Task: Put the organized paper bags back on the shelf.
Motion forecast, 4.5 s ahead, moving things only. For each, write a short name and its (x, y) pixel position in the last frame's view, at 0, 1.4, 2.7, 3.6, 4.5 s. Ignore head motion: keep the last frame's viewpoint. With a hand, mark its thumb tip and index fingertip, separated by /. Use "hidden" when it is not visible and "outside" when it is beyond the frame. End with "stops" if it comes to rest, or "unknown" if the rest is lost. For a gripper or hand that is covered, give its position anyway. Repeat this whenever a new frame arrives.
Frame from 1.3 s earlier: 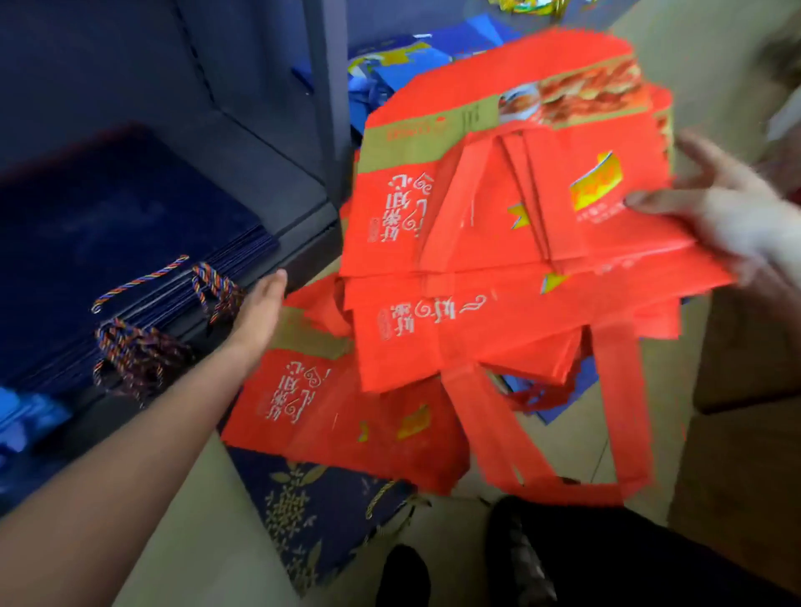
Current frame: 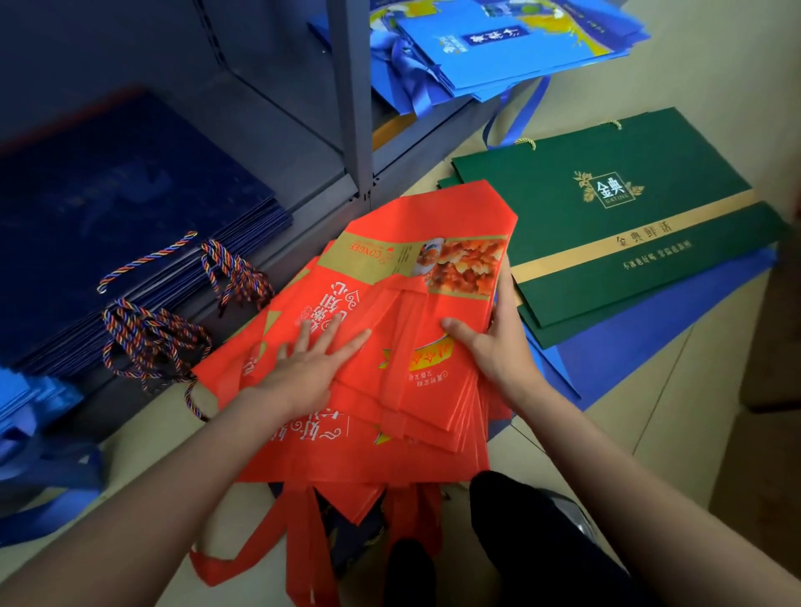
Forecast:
stack of red tote bags: (388, 338) (499, 293) (477, 279) (501, 195) (503, 174)
left hand: (313, 382)/(368, 323) (439, 299)/(376, 263) (402, 289)/(368, 218) (427, 147)/(373, 78) (425, 157)/(389, 83)
right hand: (442, 321)/(494, 248) (562, 300)/(587, 267) (547, 291)/(574, 222) (575, 181)/(645, 85) (580, 155)/(623, 60)

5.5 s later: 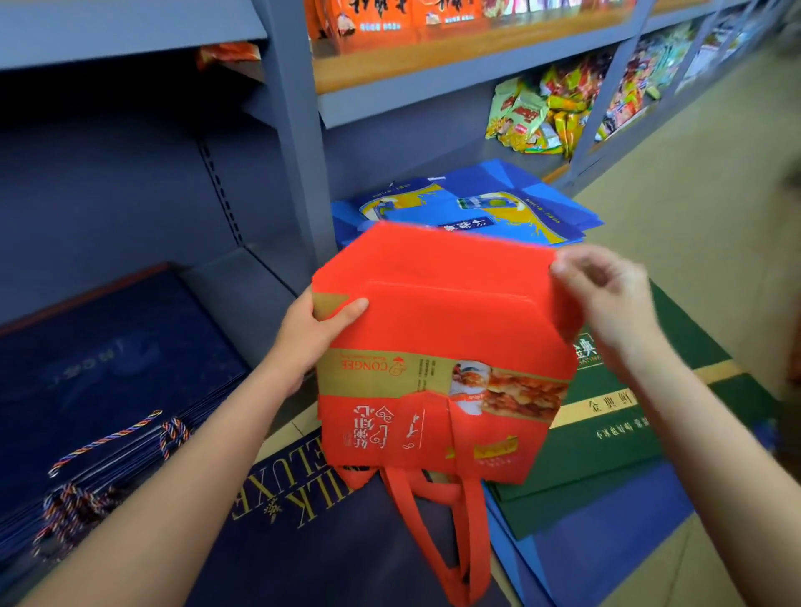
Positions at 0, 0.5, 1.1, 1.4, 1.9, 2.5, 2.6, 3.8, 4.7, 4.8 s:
stack of red tote bags: (444, 357) (442, 377) (441, 338) (425, 382) (395, 330) (68, 361) (78, 364) (162, 393) (106, 383) (123, 376)
left hand: (365, 300)/(351, 286) (387, 342)/(358, 288) (346, 313)/(324, 281) (379, 354)/(360, 285) (276, 330)/(232, 286) outside outside (136, 431)/(127, 376) (81, 496)/(66, 419) (60, 500)/(22, 400)
right hand: (546, 270)/(544, 270) (460, 324)/(443, 258) (527, 313)/(549, 276) (480, 363)/(486, 285) (479, 284)/(499, 243) (202, 326)/(217, 291) (234, 366)/(235, 332) (330, 370)/(323, 340) (218, 373)/(245, 308) (230, 374)/(265, 313)

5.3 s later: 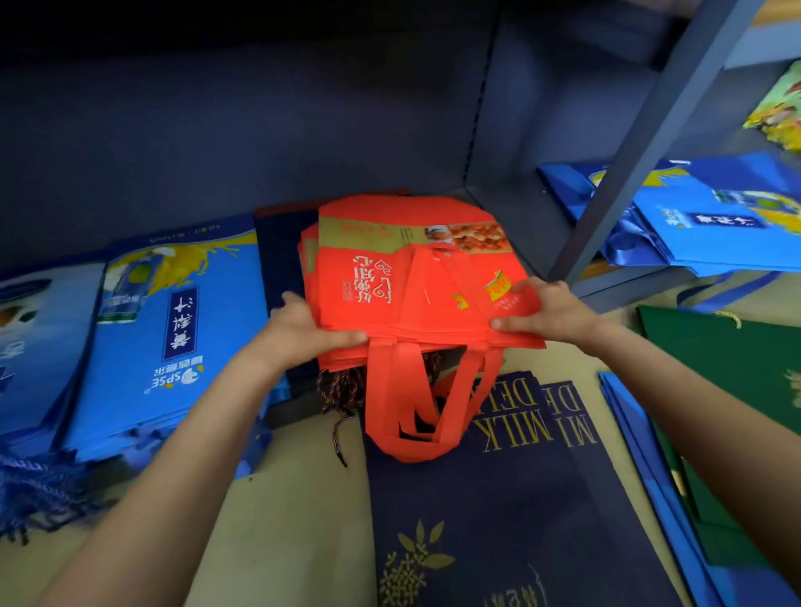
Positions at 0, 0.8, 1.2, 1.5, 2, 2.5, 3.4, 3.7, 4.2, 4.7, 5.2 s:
stack of red tote bags: (416, 275) (457, 203) (473, 223) (469, 229) (473, 230) (475, 230) (478, 229) (477, 231) (476, 228) (466, 225) (496, 209)
left hand: (367, 337)/(296, 293) (418, 283)/(375, 259) (463, 291)/(388, 243) (466, 292)/(395, 254) (468, 296)/(413, 246) (409, 228)/(390, 228) (426, 235)/(410, 211) (440, 247)/(405, 204) (452, 257)/(414, 217) (425, 239)/(424, 211) (459, 240)/(449, 219)
right hand: (490, 326)/(510, 286) (529, 173)/(562, 116) (525, 210)/(527, 198) (518, 239)/(517, 229) (518, 279)/(513, 258) (439, 287)/(450, 248) (446, 290)/(460, 245) (460, 282)/(471, 248) (488, 267)/(503, 256) (469, 232)/(510, 227) (504, 234)/(550, 221)

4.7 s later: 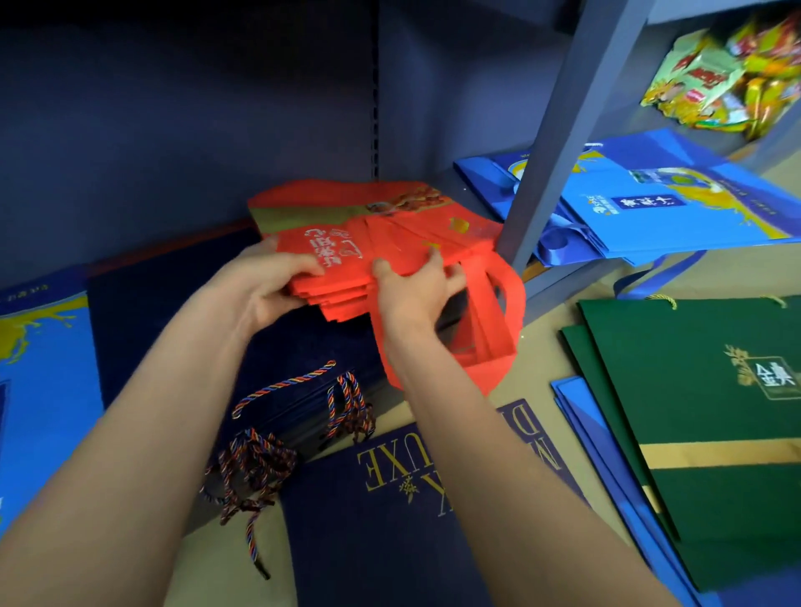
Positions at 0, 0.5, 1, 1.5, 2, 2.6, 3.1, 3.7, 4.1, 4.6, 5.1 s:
stack of red tote bags: (376, 244) (410, 220) (410, 237) (428, 237) (432, 238) (436, 247) stops
navy Milk Deluxe paper bags: (394, 526) (394, 526) (394, 526) (394, 526) (394, 526) (394, 526) (497, 585) (488, 553) (421, 565) (421, 527) (421, 527)
left hand: (323, 271)/(320, 234) (369, 265)/(355, 238) (414, 329)/(347, 263) (422, 342)/(362, 265) (381, 369)/(322, 303) (418, 524)/(419, 461) (427, 568)/(351, 510) (415, 527)/(354, 502) (469, 503)/(452, 424) (601, 339)/(621, 281) (583, 296)/(585, 248)
right hand: (378, 255)/(429, 241) (421, 251)/(472, 228) (420, 334)/(408, 274) (443, 312)/(426, 266) (379, 319)/(382, 279) (542, 481)/(536, 428) (538, 526)/(574, 467) (557, 514)/(572, 449) (592, 441)/(602, 414) (658, 317)/(680, 295) (659, 257)/(683, 263)

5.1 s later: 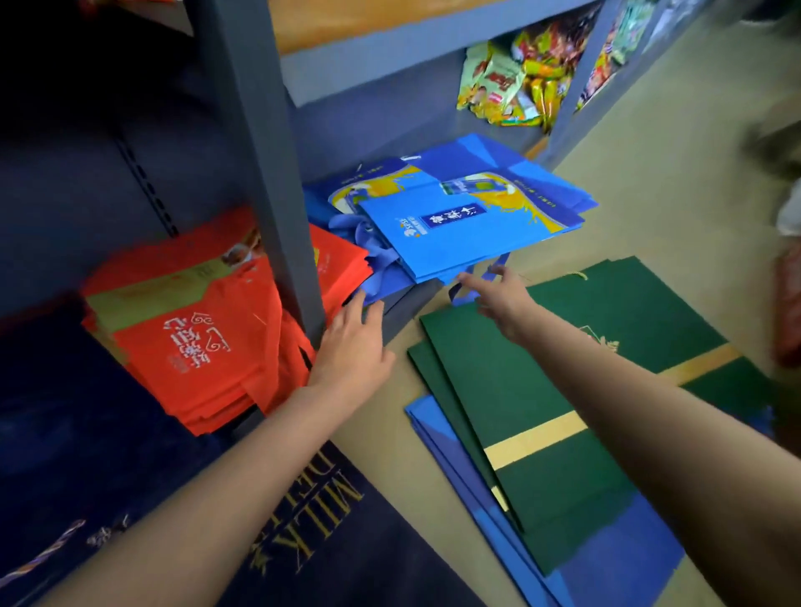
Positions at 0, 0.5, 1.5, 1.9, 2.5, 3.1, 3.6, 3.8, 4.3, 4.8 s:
light blue pear juice bags: (453, 217) (482, 238) (489, 552) (574, 532) (493, 511) (451, 597) outside outside outside outside
left hand: (384, 341)/(380, 289) (348, 356)/(362, 308) (342, 570)/(335, 533) (357, 572)/(323, 530) (333, 547)/(298, 520) outside outside outside outside outside
right hand: (455, 278)/(484, 273) (513, 286)/(528, 258) outside (713, 606)/(721, 593) (564, 442)/(603, 386) outside/(523, 543) outside/(145, 606) outside outside outside

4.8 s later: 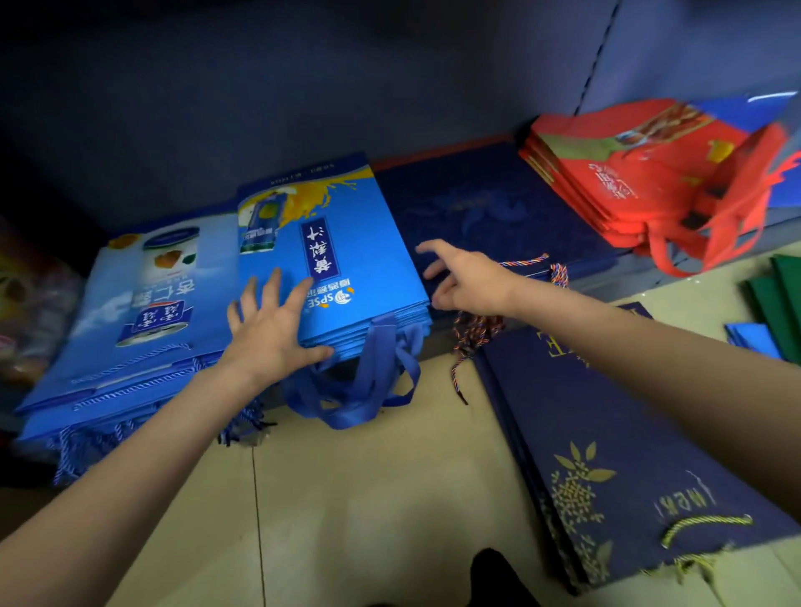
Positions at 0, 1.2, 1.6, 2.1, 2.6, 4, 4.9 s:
green paper bags stacked with blue ones: (780, 304) outside outside outside outside outside outside
royal blue bags with white lettering: (763, 119) (763, 119) (763, 119) (763, 119) (763, 119) outside outside
left hand: (333, 345)/(309, 271) (756, 357)/(772, 334) (776, 383)/outside (776, 365)/outside outside outside (794, 430)/outside
right hand: (432, 303)/(413, 250) outside outside outside outside outside outside

